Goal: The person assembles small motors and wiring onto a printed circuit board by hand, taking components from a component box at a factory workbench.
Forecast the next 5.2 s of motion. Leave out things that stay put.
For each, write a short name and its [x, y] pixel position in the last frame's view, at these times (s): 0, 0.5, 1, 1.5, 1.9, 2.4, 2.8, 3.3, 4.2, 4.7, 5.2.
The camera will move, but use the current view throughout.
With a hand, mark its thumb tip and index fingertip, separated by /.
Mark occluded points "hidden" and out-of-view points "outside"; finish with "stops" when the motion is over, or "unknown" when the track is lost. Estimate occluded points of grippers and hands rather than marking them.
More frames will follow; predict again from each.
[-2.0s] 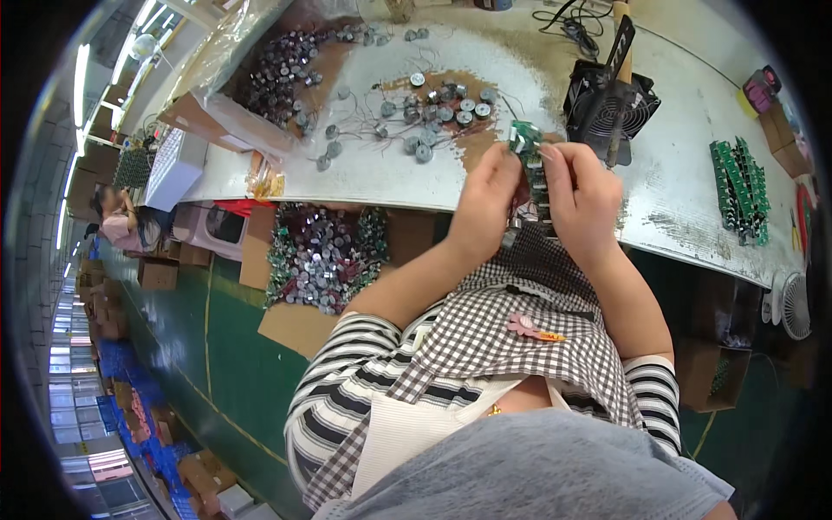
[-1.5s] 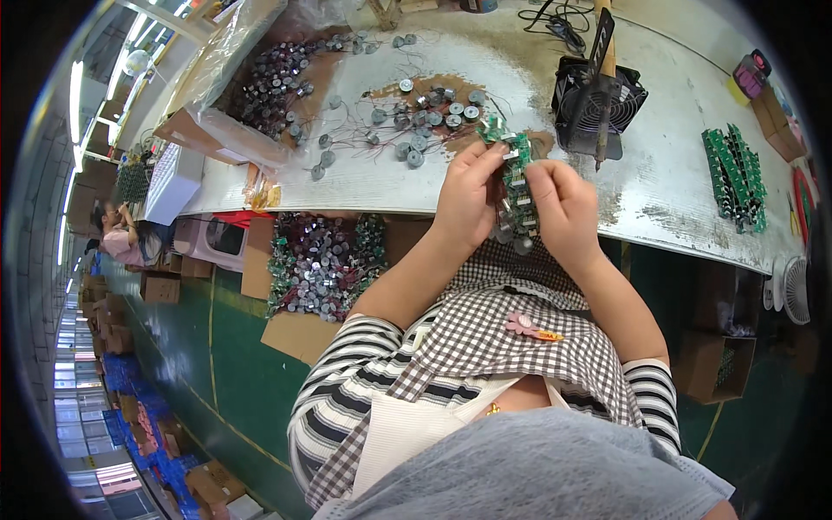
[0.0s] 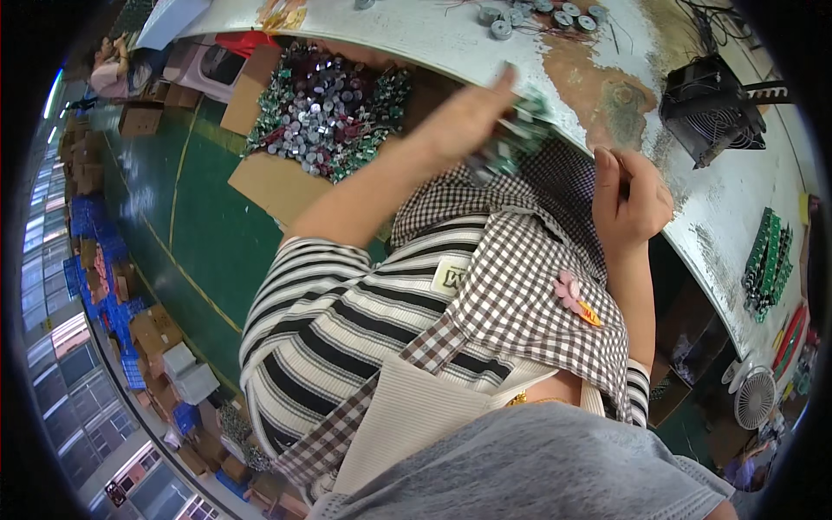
green circuit board strip: hidden hidden hidden hidden [745, 183] [688, 187] [644, 178] [649, 157] [689, 165] stops
stack of green circuit board strips: [767, 264] [767, 264] [767, 264] [759, 234] [768, 232] [764, 226] stops
thin solder wire: hidden hidden hidden hidden hidden hidden [679, 238] [685, 224] [693, 199] [689, 193] hidden
left hand: [499, 75]/[512, 120] [384, 101]/[373, 82] [572, 148]/[570, 101] [623, 213]/[640, 191] [624, 204]/[637, 183] [640, 192]/[642, 202] [645, 184]/[638, 188] [647, 208]/[650, 196] outside outside outside
right hand: [599, 144]/[613, 152] [606, 170]/[617, 170] [778, 284]/[780, 297] [778, 254]/[774, 248] [779, 250]/[786, 259] [695, 235]/[699, 246] [636, 219]/[648, 216] [630, 208]/[643, 179] [687, 185]/[690, 189] [677, 183]/[687, 191] [674, 181]/[679, 187]

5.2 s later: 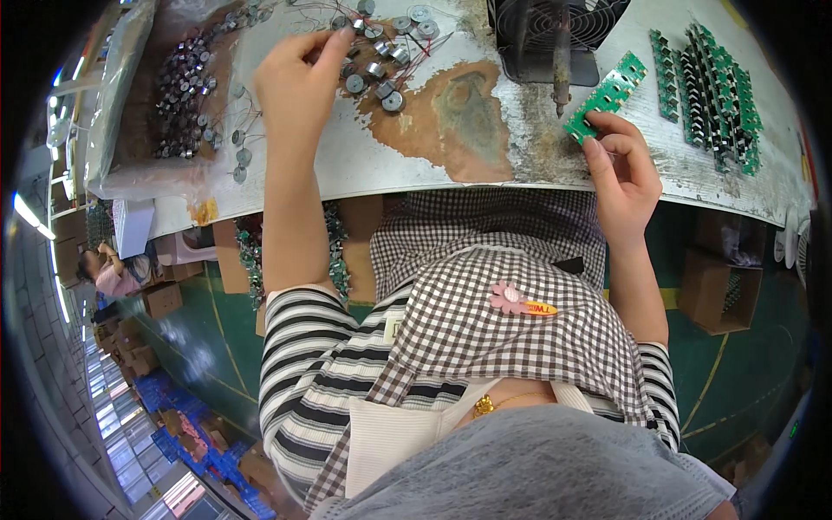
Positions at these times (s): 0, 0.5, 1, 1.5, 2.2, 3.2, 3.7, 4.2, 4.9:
green circuit board strip: [605, 97] [602, 98] [600, 97] [587, 101] [584, 91] [582, 99] [596, 111] stops
small round motor with wires: hidden hidden [502, 201] [502, 201] [511, 193] hidden hidden [509, 71] [509, 71]
left hand: [347, 34]/[334, 38] [320, 2]/[316, 4] [517, 144]/[523, 143] [536, 136]/[533, 133] [543, 115]/[539, 116] [541, 128]/[537, 123] [544, 148]/[540, 143] [398, 49]/[393, 43] [437, 14]/[429, 9]

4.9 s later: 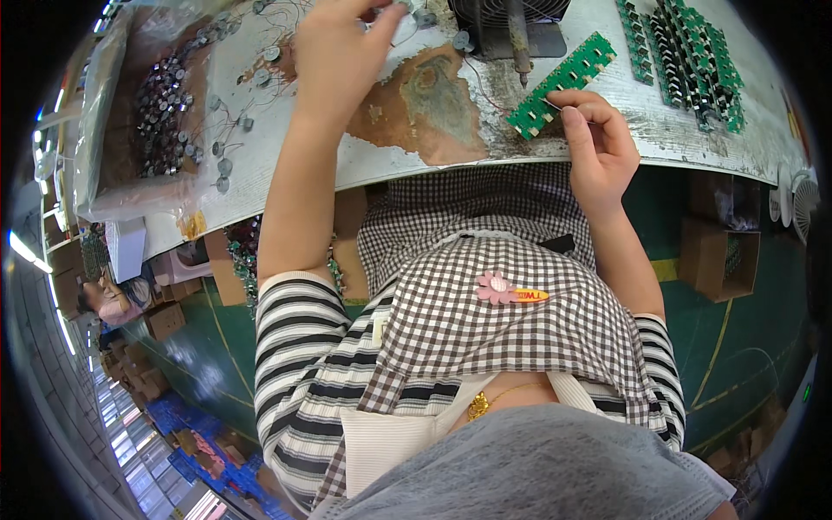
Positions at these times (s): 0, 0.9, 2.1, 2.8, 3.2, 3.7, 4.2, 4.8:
green circuit board strip: [562, 86] [558, 84] [553, 84] [546, 81] [556, 90] [545, 99] stops
small round motor with wires: hidden [460, 174] hidden hidden hidden [426, 74] stops
thin solder wire: [555, 105] [541, 114] [533, 106] [530, 97] [547, 111] [541, 103] [540, 106] [547, 113]
left hand: [390, 4]/[383, 0] [493, 113]/[489, 110] [507, 102]/[505, 100] [506, 93]/[500, 95] [515, 116]/[507, 113] outside outside [406, 52]/[402, 46]
right hand: [569, 113]/[569, 114] [550, 120]/[558, 121] [544, 115]/[557, 115] [546, 110]/[552, 106] [559, 117]/[566, 115] [553, 111]/[557, 113] [550, 113]/[557, 115] [552, 119]/[559, 117]

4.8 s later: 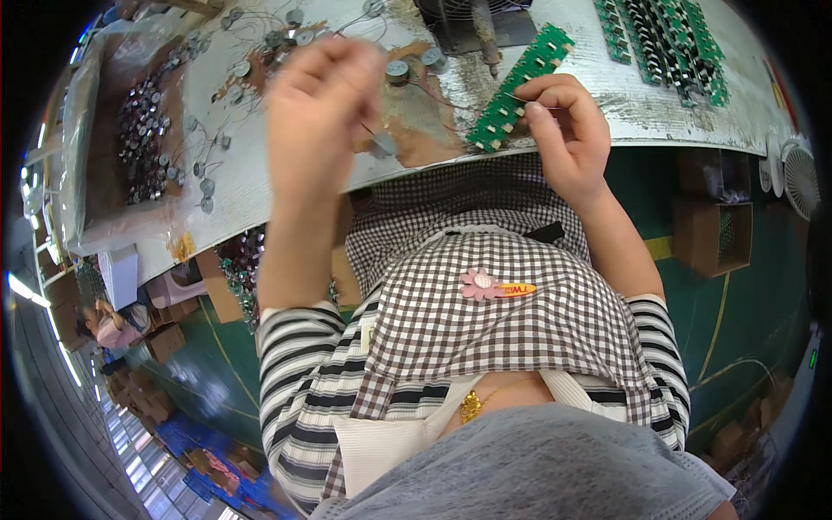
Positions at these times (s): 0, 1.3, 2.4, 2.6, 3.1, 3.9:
green circuit board strip: [520, 87] [511, 88] [517, 100] [507, 103] stops
small round motor with wires: [381, 144] hidden [425, 124] [413, 106] stops
thin solder wire: [520, 101] [505, 107] [538, 83] [524, 85] [519, 90] [510, 97]
left hand: [367, 56]/[364, 49] [473, 91]/[470, 94] [422, 60]/[414, 40] [336, 7]/[335, 3] outside [476, 95]/[470, 96]
right hand: [526, 107]/[533, 105] [517, 113]/[526, 109] [549, 91]/[547, 86] [541, 90]/[536, 86] [537, 94]/[540, 91] [522, 107]/[526, 102]

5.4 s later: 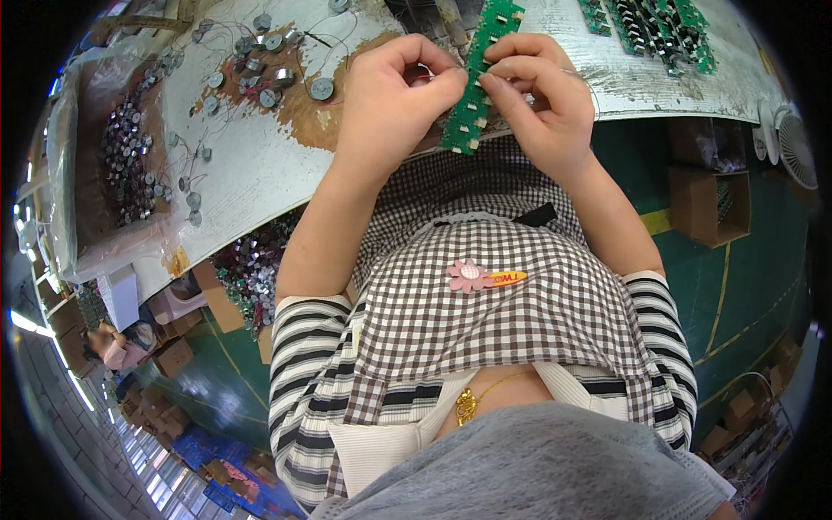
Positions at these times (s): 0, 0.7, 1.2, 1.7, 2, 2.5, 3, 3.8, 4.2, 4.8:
green circuit board strip: [480, 75] [478, 93] [477, 93] [479, 92] [473, 97] [474, 91] [477, 94] [477, 100] stops
small round motor with wires: hidden hidden hidden [393, 178] hidden hidden hidden hidden [388, 94] [388, 94]
thin solder wire: [477, 74] [504, 60] [498, 62] [490, 78] [486, 91] [477, 79] [484, 84] [480, 80] [513, 58] [509, 63]
left hand: [460, 78]/[453, 75] outside [239, 12]/[241, 17] [404, 109]/[410, 106] [449, 92]/[445, 96] [453, 80]/[456, 85] [455, 84]/[459, 87] [458, 84]/[454, 86] [379, 34]/[353, 21] [182, 30]/[178, 17]
right hand: [488, 82]/[493, 71] [515, 64]/[514, 61] [511, 65]/[512, 65] [500, 83]/[507, 79] [494, 93]/[505, 88] [491, 86]/[494, 78] [492, 90]/[504, 80] [488, 84]/[499, 78] [521, 65]/[522, 62] [520, 68]/[524, 67]

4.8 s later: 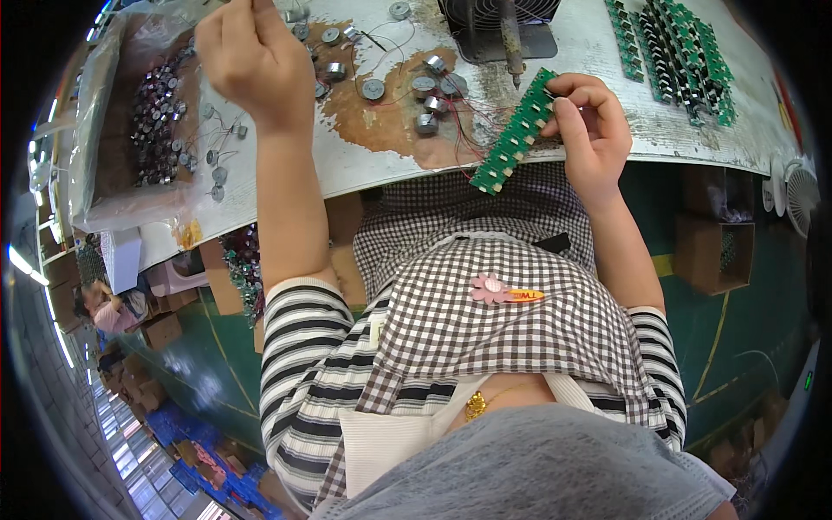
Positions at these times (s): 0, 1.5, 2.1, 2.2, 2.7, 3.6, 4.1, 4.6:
green circuit board strip: [516, 131] [509, 133] [508, 134] [507, 137] stops
thin solder wire: [551, 96] [520, 102] [522, 98] [523, 103] stops
left hand: outside [504, 105]/[497, 107] [507, 106]/[498, 105] [510, 110]/[501, 108] [503, 114]/[497, 112] [507, 102]/[501, 100] stops
right hand: [561, 102]/[564, 102] [531, 113]/[535, 105] [531, 108]/[536, 101] [533, 112]/[537, 105] stops

